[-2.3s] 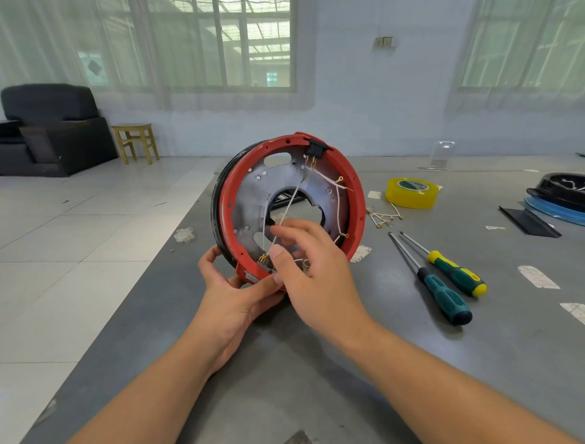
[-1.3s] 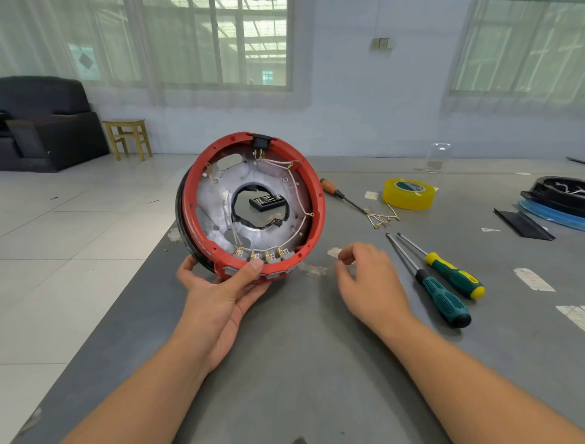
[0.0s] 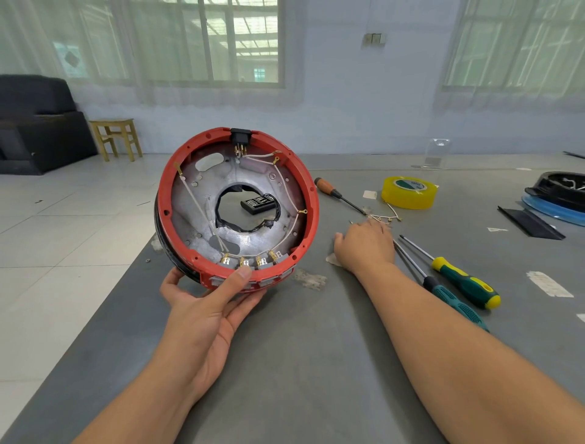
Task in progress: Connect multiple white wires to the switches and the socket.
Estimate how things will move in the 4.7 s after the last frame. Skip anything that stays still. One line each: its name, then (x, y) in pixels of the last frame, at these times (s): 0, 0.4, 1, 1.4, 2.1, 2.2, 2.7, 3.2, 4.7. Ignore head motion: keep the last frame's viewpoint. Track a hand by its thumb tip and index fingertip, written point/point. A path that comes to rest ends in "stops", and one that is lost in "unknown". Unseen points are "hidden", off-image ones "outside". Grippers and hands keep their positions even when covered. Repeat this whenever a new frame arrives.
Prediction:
round red and black appliance housing: (238, 209) (234, 209) (235, 212) (240, 214) (252, 217) (255, 218) (270, 216) (293, 219) (307, 224)
short white wire with brass terminal: hidden (315, 256) (303, 297) (296, 301) (295, 313) (297, 311) (309, 266) (305, 264) (296, 271)
left hand: (250, 276)/(198, 250) (248, 275)/(198, 257) (248, 276)/(196, 255) (252, 281)/(202, 258) (250, 287)/(209, 259) (250, 285)/(206, 257) (260, 305)/(227, 267) (280, 310)/(241, 265) (287, 316)/(252, 271)
right hand: (341, 233)/(357, 235) (323, 269)/(324, 278) (333, 292)/(324, 291) (312, 298)/(314, 299) (315, 316)/(315, 316) (312, 312)/(312, 312) (308, 282)/(309, 278) (299, 277)/(304, 276) (295, 284)/(298, 297)

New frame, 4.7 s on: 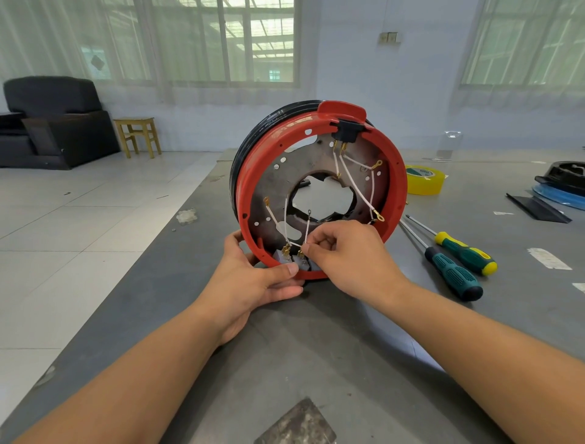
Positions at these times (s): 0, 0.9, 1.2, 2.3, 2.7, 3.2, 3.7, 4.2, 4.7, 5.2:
round red and black appliance housing: (317, 190) (305, 187) (295, 184) (270, 180) stops
short white wire with brass terminal: (306, 232) (297, 232) (291, 225) (274, 218) stops
bent white wire with two brass terminals: hidden hidden hidden hidden hidden hidden (329, 258) (331, 258) (336, 263) (318, 285)
left hand: (297, 270)/(267, 233) (289, 266)/(262, 231) (283, 260)/(253, 226) (269, 244)/(239, 231) stops
right hand: (305, 243)/(308, 253) (323, 238)/(334, 247) (341, 226)/(360, 258) (357, 208)/(373, 199) (355, 212)/(367, 223) (332, 250)/(335, 256) (334, 256)/(326, 247) (323, 260)/(339, 271) (338, 262)/(346, 269) (324, 279)/(327, 278)

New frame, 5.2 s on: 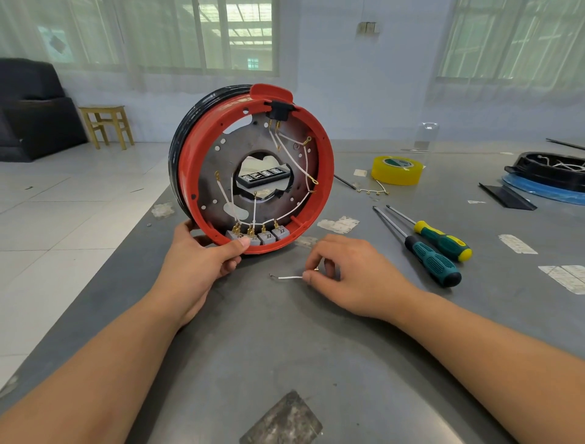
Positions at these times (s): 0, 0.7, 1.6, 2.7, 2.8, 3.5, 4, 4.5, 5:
bent white wire with two brass terminals: (301, 277) (299, 264) (279, 266) (294, 270) (294, 270) (274, 205) (268, 210) stops
right hand: (308, 271)/(310, 270) (311, 271)/(309, 270) (287, 275)/(276, 265) (299, 283)/(294, 283) (300, 280)/(292, 280) (274, 215)/(276, 220) (270, 218)/(270, 218) (270, 220)/(269, 221) (268, 221)/(267, 223)

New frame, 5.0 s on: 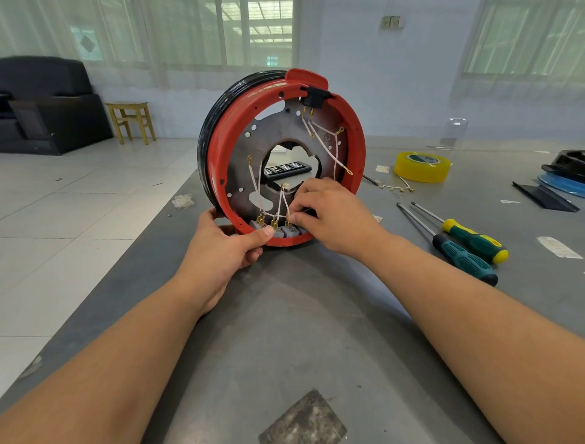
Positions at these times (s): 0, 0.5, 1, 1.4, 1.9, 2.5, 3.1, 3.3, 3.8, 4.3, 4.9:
short white wire with brass terminal: (279, 205) (278, 202) (269, 199) stops
bent white wire with two brass terminals: (287, 204) (286, 202) (277, 198) (277, 199) (274, 202) (274, 204) (273, 204) (274, 204) (272, 204) stops
left hand: (273, 229)/(239, 208) (269, 215)/(230, 193) (252, 205)/(229, 190) (254, 208)/(229, 190) (246, 203)/(250, 202) (246, 201)/(243, 201) (253, 209)/(247, 199) (253, 209)/(247, 200) (252, 208)/(247, 200) (249, 203)/(238, 202) (250, 204)/(240, 206)
right hand: (290, 214)/(288, 215) (288, 214)/(288, 217) (279, 210)/(281, 216) (278, 212)/(279, 217) (291, 210)/(287, 213) (287, 219)/(292, 223) (286, 215)/(287, 219) (287, 216)/(287, 219) (285, 217)/(283, 221) (290, 247)/(291, 211) (286, 245)/(287, 215)

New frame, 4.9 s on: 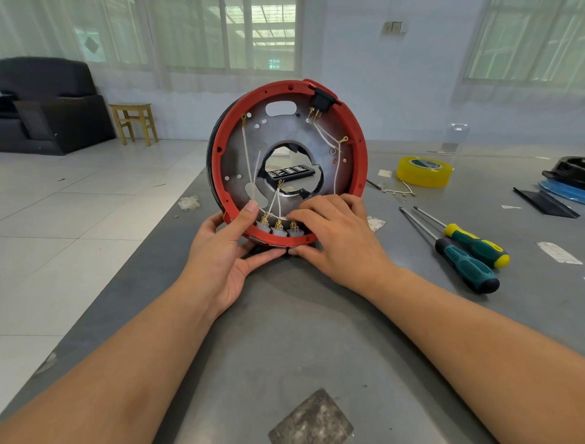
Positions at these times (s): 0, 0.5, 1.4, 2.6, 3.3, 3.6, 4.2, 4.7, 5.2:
round red and black appliance housing: (287, 164) (288, 164) (287, 163) (287, 163) (272, 161) (273, 160) (278, 161) (277, 161) (271, 160)
long white wire with several brass terminals: (402, 192) (402, 192) (402, 192) (402, 192) (402, 192) (400, 190) (395, 187) (376, 198) (336, 245)
right hand: (292, 248)/(293, 218) (289, 253)/(293, 206) (284, 248)/(294, 217) (289, 241)/(299, 202) (349, 203)/(365, 199) (360, 190)/(387, 182) (359, 194)/(372, 212) (339, 217)/(348, 219) (331, 258)/(332, 249)

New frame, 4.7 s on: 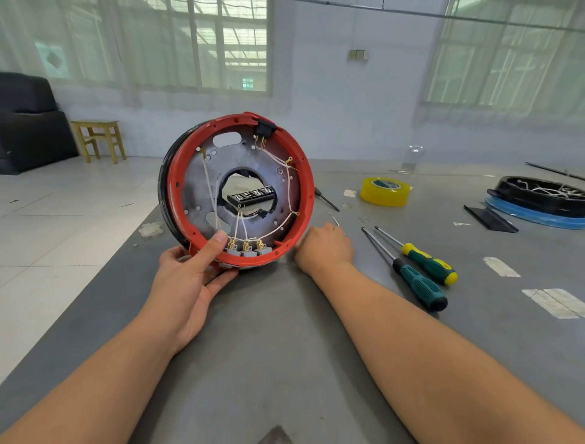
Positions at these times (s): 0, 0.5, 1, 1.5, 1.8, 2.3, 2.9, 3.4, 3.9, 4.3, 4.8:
long white wire with several brass terminals: (335, 222) (295, 274) (316, 278) (309, 284) (313, 290) (306, 299) (316, 295) (298, 297) (271, 299) (281, 326) (280, 332)
right hand: (304, 240)/(313, 241) (293, 284)/(296, 274) (327, 267)/(315, 265) (305, 278)/(308, 271) (283, 286)/(292, 283) (296, 279)/(299, 276) (290, 298)/(294, 292) (279, 291)/(280, 291) (291, 273)/(279, 264) (301, 304)/(279, 304) (258, 329)/(275, 319)

